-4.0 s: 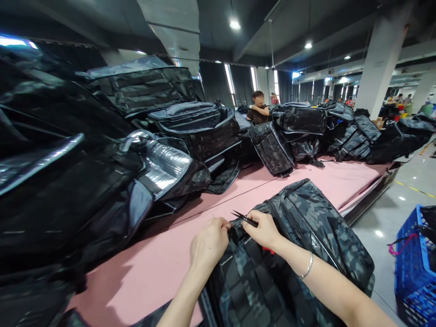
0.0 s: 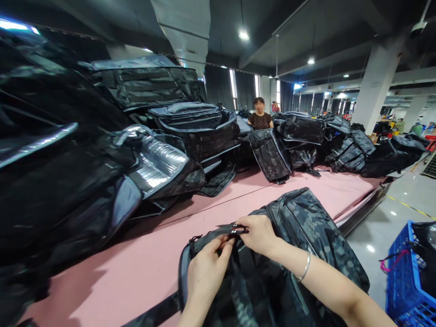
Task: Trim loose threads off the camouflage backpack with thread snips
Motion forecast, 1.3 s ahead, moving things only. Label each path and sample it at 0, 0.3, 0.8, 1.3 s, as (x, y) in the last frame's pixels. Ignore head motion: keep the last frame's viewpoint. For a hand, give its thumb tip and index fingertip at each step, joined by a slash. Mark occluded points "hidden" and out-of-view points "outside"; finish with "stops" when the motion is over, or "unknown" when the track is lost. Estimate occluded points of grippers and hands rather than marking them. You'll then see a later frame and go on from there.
black thread snips: (238, 230) (229, 239) (250, 229) (255, 231)
right hand: (236, 231)/(232, 233) (236, 235)/(230, 236) (246, 233)/(249, 230) (247, 237)/(250, 235)

